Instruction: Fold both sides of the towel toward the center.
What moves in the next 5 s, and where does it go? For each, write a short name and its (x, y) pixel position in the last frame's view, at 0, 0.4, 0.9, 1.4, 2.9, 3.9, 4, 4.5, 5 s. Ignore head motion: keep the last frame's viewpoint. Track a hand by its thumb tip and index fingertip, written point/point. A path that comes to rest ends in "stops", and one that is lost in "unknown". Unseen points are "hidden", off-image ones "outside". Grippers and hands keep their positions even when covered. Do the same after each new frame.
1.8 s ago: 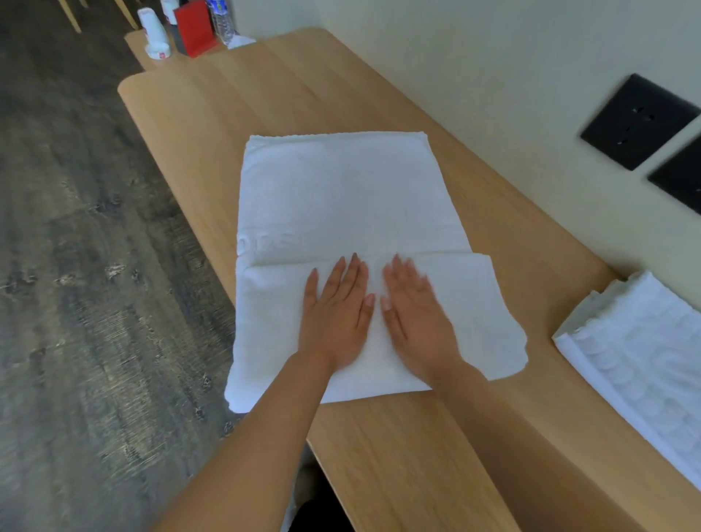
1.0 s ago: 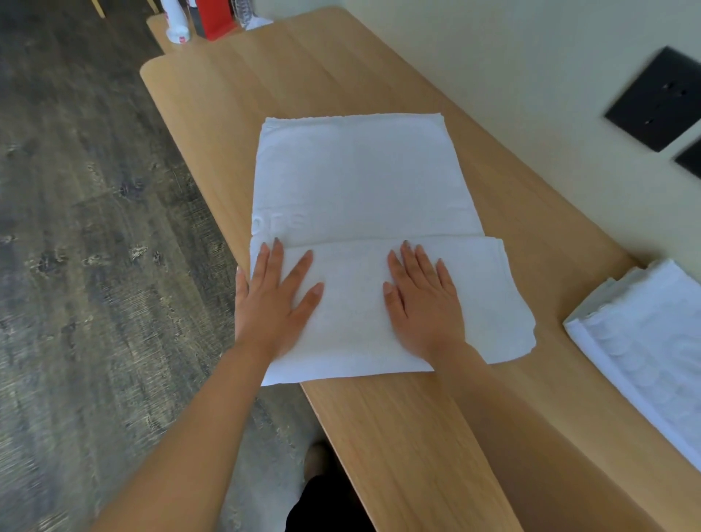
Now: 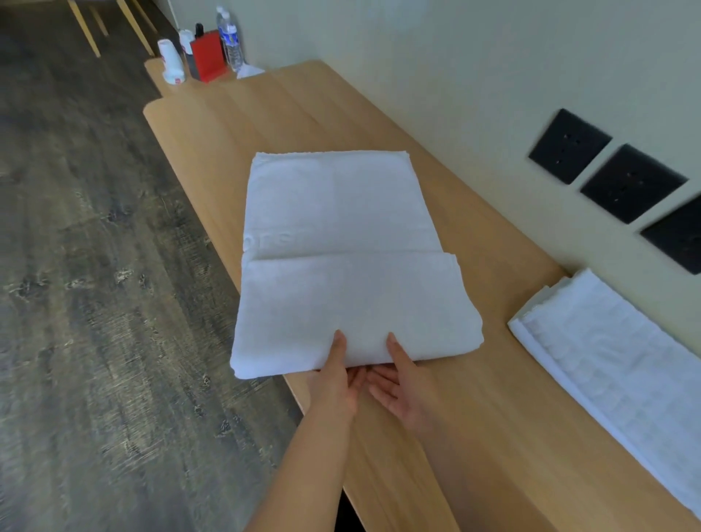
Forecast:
white towel with embossed lettering: (348, 261) (352, 291) (353, 292) (356, 293) (360, 285) stops
left hand: (347, 331)/(341, 340) (357, 360)/(340, 368) (364, 361)/(348, 374) (328, 365)/(327, 325) (371, 269)/(371, 257) (362, 277)/(366, 258) (362, 277)/(365, 259) (320, 278)/(325, 250) (353, 333)/(344, 288)
right hand: (384, 336)/(376, 350) (406, 350)/(431, 337) (416, 370)/(398, 339) (413, 352)/(396, 322) (390, 258)/(411, 260) (428, 293)/(447, 267) (426, 288)/(446, 264) (383, 294)/(388, 266) (365, 327)/(376, 288)

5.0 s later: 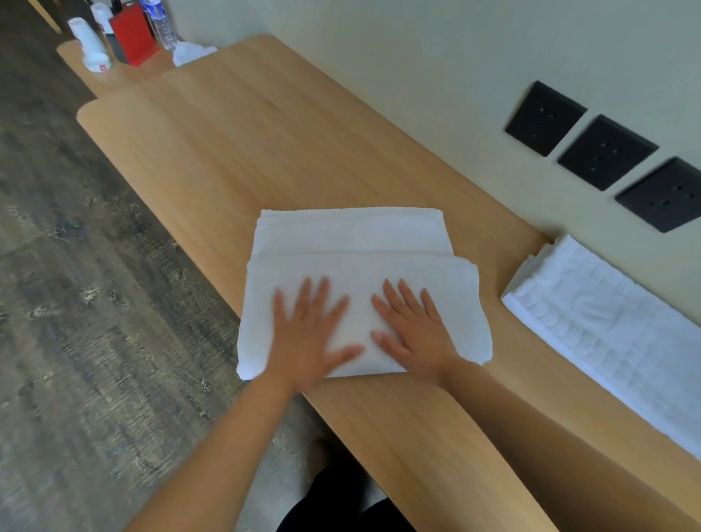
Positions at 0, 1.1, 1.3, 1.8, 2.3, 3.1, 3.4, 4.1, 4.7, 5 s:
white towel with embossed lettering: (361, 292) (396, 333) (399, 320) (386, 260) (370, 260) (375, 265) (376, 265) (368, 258) stops
left hand: (363, 341)/(343, 293) (361, 359)/(383, 330) (358, 330)/(381, 314) (380, 221)/(385, 212) (367, 248)/(359, 228) (359, 251)/(350, 229) (361, 250)/(351, 228) (360, 240)/(349, 212) (329, 229)/(304, 209) (369, 294)/(382, 315)
right hand: (374, 333)/(375, 289) (442, 360)/(405, 336) (438, 330)/(402, 300) (379, 285)/(381, 250) (375, 267)/(375, 252) (401, 240)/(405, 214) (452, 230)/(467, 211) (379, 244)/(373, 220) (383, 246)/(380, 231) (411, 289)/(391, 316)

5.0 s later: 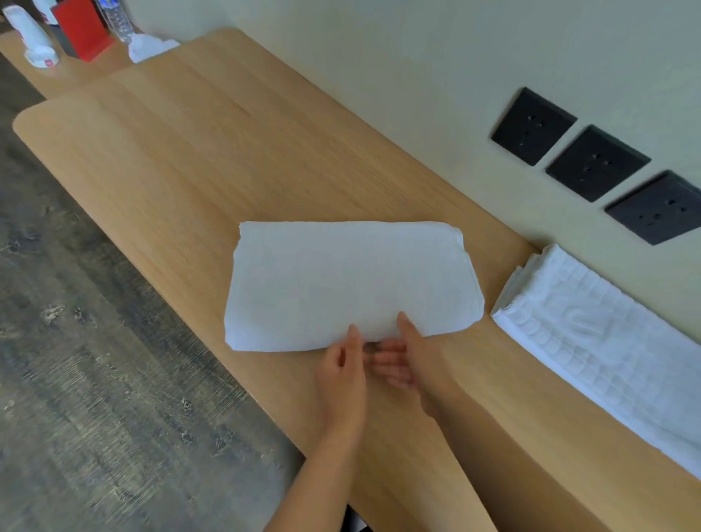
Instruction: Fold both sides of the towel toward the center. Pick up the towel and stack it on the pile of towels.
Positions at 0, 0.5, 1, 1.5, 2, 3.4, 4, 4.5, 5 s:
white towel with embossed lettering: (353, 283) (355, 283) (388, 344) (681, 334) (690, 372) (670, 358) (662, 357) (661, 354) (669, 358)
left hand: (354, 326)/(369, 347) (334, 287)/(331, 293) (358, 351)/(346, 339) (659, 344)/(624, 315) (667, 369)/(641, 351) (638, 367)/(616, 374) (621, 372)/(610, 366) (616, 371)/(597, 375) (690, 318)/(699, 300)
right hand: (399, 316)/(378, 345) (385, 293)/(383, 303) (433, 344)/(415, 327) outside outside/(700, 394) (696, 416)/(654, 432) outside (700, 347)/(695, 321) (695, 347)/(695, 321)

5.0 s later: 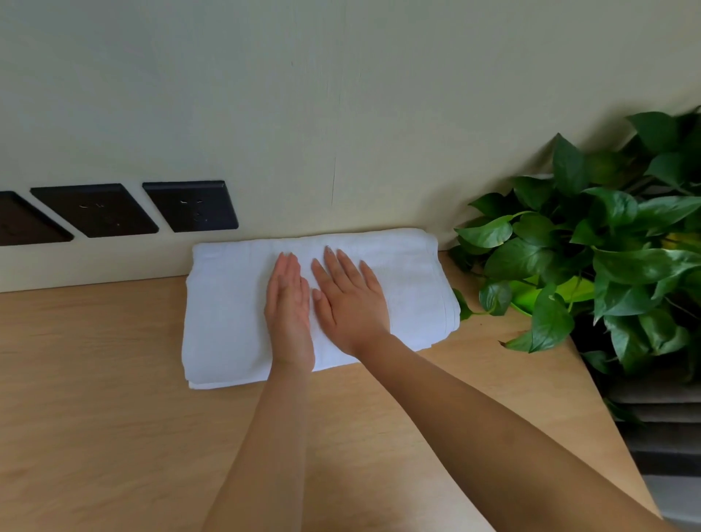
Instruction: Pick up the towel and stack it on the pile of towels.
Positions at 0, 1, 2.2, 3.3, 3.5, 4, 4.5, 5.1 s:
left hand: (292, 275)/(288, 253) (295, 273)/(290, 251) (304, 273)/(302, 252) (243, 294)/(230, 260) (193, 325)/(165, 299) outside unknown
right hand: (319, 288)/(318, 257) (330, 287)/(331, 256) (331, 283)/(329, 256) (323, 285)/(325, 250) (309, 294)/(300, 258) outside/(17, 530) unknown

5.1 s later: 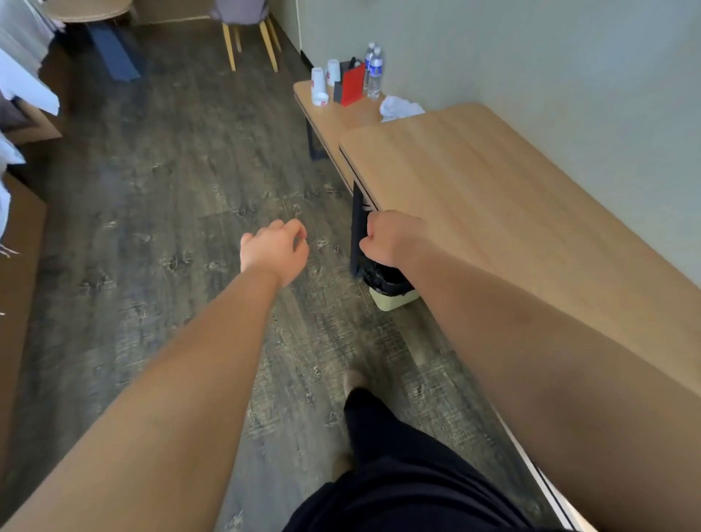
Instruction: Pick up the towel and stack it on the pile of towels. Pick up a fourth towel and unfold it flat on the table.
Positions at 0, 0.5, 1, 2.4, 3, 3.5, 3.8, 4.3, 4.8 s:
loose white towel: (400, 108) (400, 108) (400, 108) (400, 108) (402, 121) (396, 67) (409, 40) (413, 61) (408, 115)
left hand: (298, 236)/(300, 231) (291, 143)/(292, 146) (285, 96)/(288, 101) (398, 82)/(404, 83) (404, 108)/(405, 107) (407, 43)/(400, 49) (428, 11)/(422, 22) (444, 24)/(436, 34) (451, 115)/(441, 126)
right hand: (368, 233)/(376, 232) (357, 151)/(359, 150) (337, 102)/(341, 102) (409, 99)/(415, 99) (407, 129)/(419, 120) (416, 70)/(425, 68) (437, 41)/(449, 37) (444, 69)/(458, 69) (441, 162)/(455, 164)

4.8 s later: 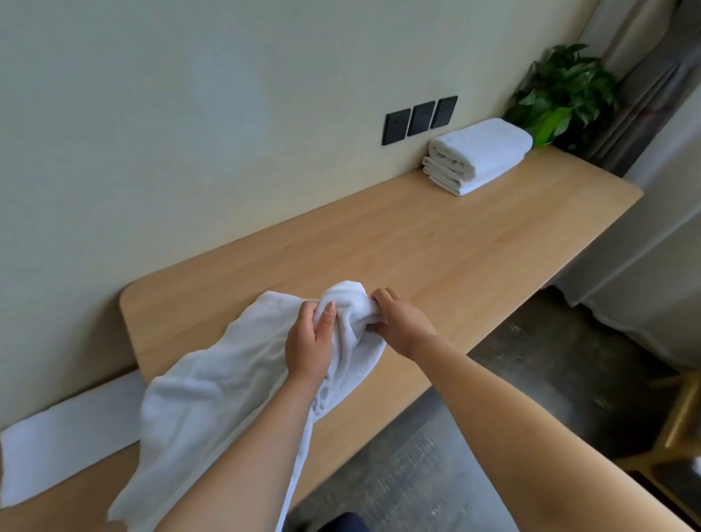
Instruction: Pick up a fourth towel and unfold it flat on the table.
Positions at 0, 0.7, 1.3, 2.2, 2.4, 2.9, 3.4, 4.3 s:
loose white towel: (252, 384) (356, 269) (405, 230) (404, 257) (402, 258) (401, 267) (402, 260) (393, 262)
left hand: (330, 303)/(326, 321) (424, 209)/(425, 225) (449, 189)/(452, 200) (411, 214)/(395, 217) (415, 202)/(396, 206) (414, 198)/(394, 195) (398, 189)/(399, 175) (409, 195)/(378, 210)
right hand: (372, 323)/(375, 307) (444, 222)/(437, 211) (459, 190)/(454, 195) (413, 205)/(418, 224) (403, 209)/(405, 227) (424, 225)/(434, 225) (429, 234)/(430, 238) (430, 205)/(430, 191)

